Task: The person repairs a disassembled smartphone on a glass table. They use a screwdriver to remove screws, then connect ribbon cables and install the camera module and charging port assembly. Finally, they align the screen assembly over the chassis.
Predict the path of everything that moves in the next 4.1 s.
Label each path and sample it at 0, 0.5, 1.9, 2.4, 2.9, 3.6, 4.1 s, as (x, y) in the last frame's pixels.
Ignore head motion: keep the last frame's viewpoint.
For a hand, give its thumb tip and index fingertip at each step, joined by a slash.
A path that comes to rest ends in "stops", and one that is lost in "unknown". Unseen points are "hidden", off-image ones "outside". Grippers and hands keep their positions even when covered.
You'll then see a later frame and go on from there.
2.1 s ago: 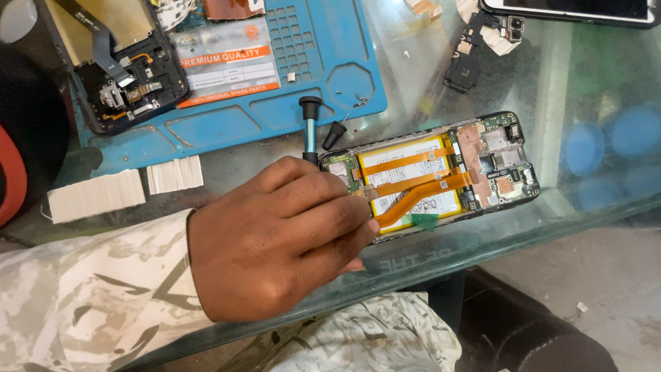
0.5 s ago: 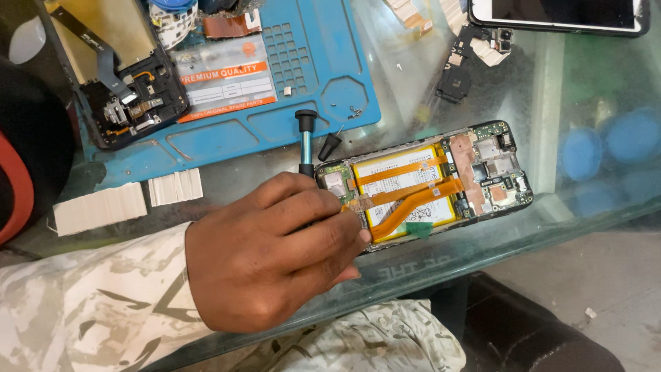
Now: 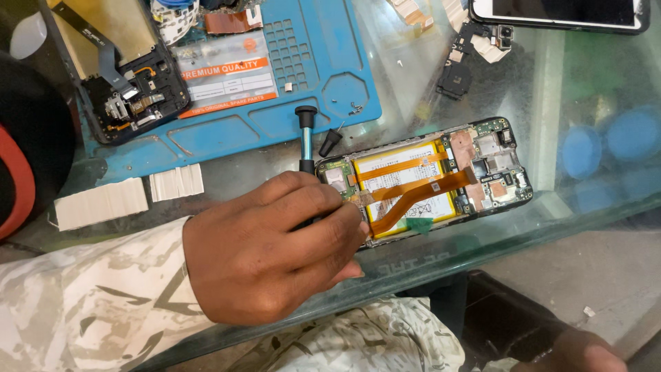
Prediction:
smartphone with colorful wallpaper: hidden (599, 209) (622, 192) (624, 211) (620, 177) outside outside
left hand: (343, 269)/(352, 227) (346, 278)/(353, 222) (357, 256)/(358, 217) (354, 258)/(358, 220) (362, 261)/(361, 222) (363, 263)/(365, 223) (349, 264)/(358, 225)

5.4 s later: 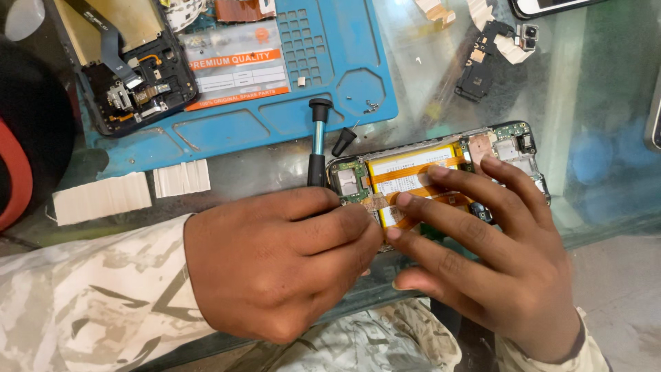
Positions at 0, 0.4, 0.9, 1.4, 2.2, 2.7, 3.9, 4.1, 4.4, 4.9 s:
opened smartphone chassis with battery: (434, 180) (434, 180) (436, 178) (433, 184) (452, 172) (447, 167) (474, 156) (475, 154) (478, 153) (484, 157)
left hand: (318, 287)/(355, 244) (346, 265)/(356, 230) (305, 306)/(360, 238) (397, 283)/(394, 234) (433, 297)/(420, 216) (425, 300)/(418, 210) (412, 275)/(428, 203) (415, 283)/(423, 209) (424, 284)/(428, 206) (427, 322)/(428, 206)
right hand: (394, 281)/(397, 229) (395, 268)/(409, 216) (450, 231)/(538, 178) (449, 231)/(485, 189) (444, 233)/(483, 191) (447, 235)/(476, 194) (446, 239)/(535, 193) (445, 239)/(531, 196) (443, 242)/(528, 191) (446, 244)/(534, 186)

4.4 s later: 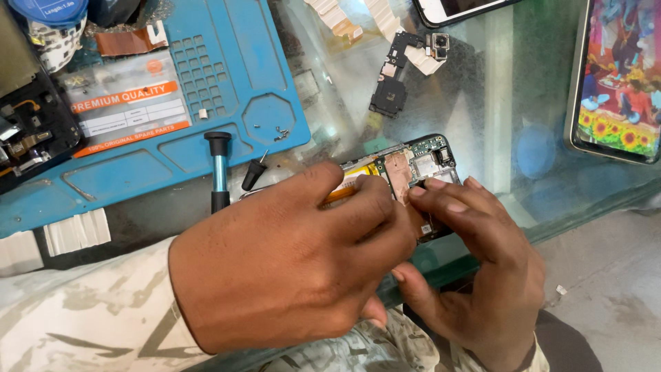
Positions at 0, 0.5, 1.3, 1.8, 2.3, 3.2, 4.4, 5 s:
opened smartphone chassis with battery: (386, 178) (387, 183) (368, 210) (354, 200) (356, 205) (369, 199) stops
black and teal screwdriver: (220, 188) (220, 188) (231, 173) (237, 165) (236, 181) (232, 136) (222, 133) (228, 134)
small dual camera module: (439, 46) (439, 46) (439, 46) (439, 46) (439, 46) (439, 46) (456, 42) (473, 86)
left hand: (366, 308)/(362, 228) (371, 348)/(367, 226) (352, 323)/(350, 156) (246, 309)/(250, 223) (221, 274)/(199, 257) (204, 203)/(206, 179) (197, 191)/(199, 172) (217, 184)/(206, 152)
right hand: (388, 260)/(456, 203) (391, 262)/(461, 198) (391, 249)/(486, 200) (386, 289)/(414, 199) (379, 315)/(418, 200) (467, 165)/(501, 99) (461, 54)/(466, 30) (473, 96)/(505, 82)

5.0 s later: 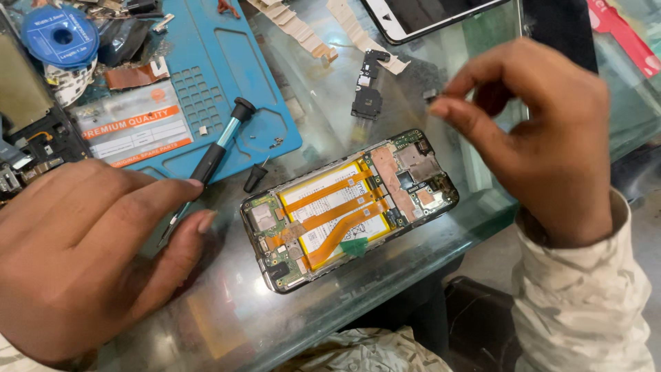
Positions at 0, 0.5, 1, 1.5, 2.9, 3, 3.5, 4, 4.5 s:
opened smartphone chassis with battery: (349, 210) (349, 210) (349, 210) (377, 206) (376, 209) (376, 208) (372, 213) (370, 210) (390, 194)
black and teal screwdriver: (210, 163) (187, 162) stops
small dual camera module: (432, 98) (397, 178) (403, 172) (410, 170) (400, 175) (399, 174) (401, 173) (402, 180) (413, 175)
left hand: (203, 212)/(190, 182) (269, 281)/(262, 265) (314, 256)/(327, 216) (349, 206)/(383, 161) (386, 181)/(380, 171) (384, 185)/(384, 168) (371, 192)/(394, 166) (370, 197)/(392, 173) (402, 217)/(401, 183)
right hand: (434, 107)/(459, 92) (418, 181)/(415, 160) (423, 176)/(422, 158) (438, 175)/(436, 149) (417, 179)/(413, 152) (418, 181)/(411, 154) (422, 174)/(409, 151) (417, 184)/(408, 163) (455, 189)/(435, 164)

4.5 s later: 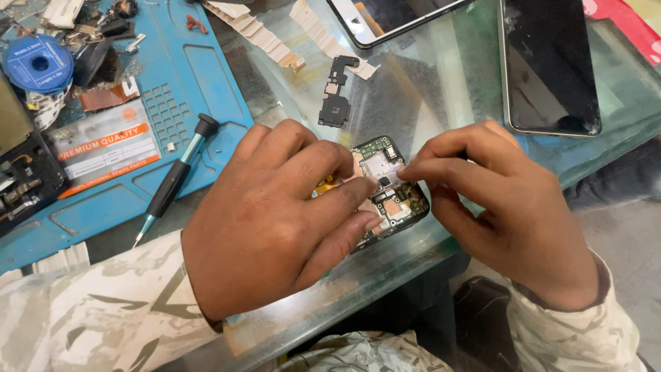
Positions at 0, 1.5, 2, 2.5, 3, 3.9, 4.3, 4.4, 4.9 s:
opened smartphone chassis with battery: (364, 203) (343, 204) (345, 203) (359, 178) (357, 218) (348, 206) (356, 198) (357, 198) (358, 180)
left hand: (370, 227)/(367, 193) (380, 306)/(370, 191) (379, 306)/(371, 197) (381, 305)/(357, 206) (379, 309)/(366, 177) (381, 287)/(370, 183) (383, 298)/(376, 192) (385, 297)/(376, 192) (387, 290)/(373, 191)
right hand: (430, 194)/(405, 171) (437, 203)/(396, 177) (437, 203)/(394, 177) (434, 202)/(391, 180) (432, 203)/(398, 184) (426, 223)/(392, 190) (435, 187)/(413, 142) (435, 192)/(401, 146) (424, 204)/(383, 169)

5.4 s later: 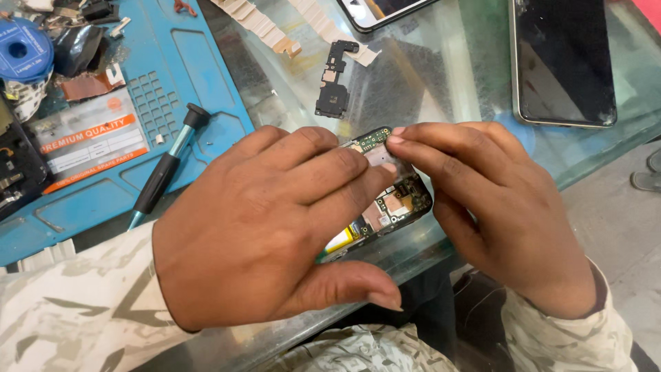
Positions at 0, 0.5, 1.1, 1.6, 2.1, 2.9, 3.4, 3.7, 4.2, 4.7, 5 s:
opened smartphone chassis with battery: (368, 209) (347, 197) (331, 197) (325, 193) (330, 190) (334, 199) (341, 201) (338, 203) (343, 207) (333, 204) (327, 209)
left hand: (389, 310)/(382, 179) (377, 319)/(367, 191) (364, 348)/(366, 207) (352, 330)/(353, 214) (355, 326)/(358, 208) (358, 318)/(361, 213) (381, 322)/(383, 211) (377, 310)/(373, 218) (354, 263)/(387, 215) (346, 263)/(338, 145) (350, 264)/(341, 146)
right hand: (436, 189)/(396, 143) (437, 181)/(409, 137) (421, 196)/(410, 169) (409, 219)/(390, 190) (421, 205)/(397, 179) (427, 194)/(401, 153) (428, 201)/(412, 112) (429, 202)/(411, 126) (415, 218)/(409, 132) (412, 233)/(408, 129) (404, 251)/(385, 124)

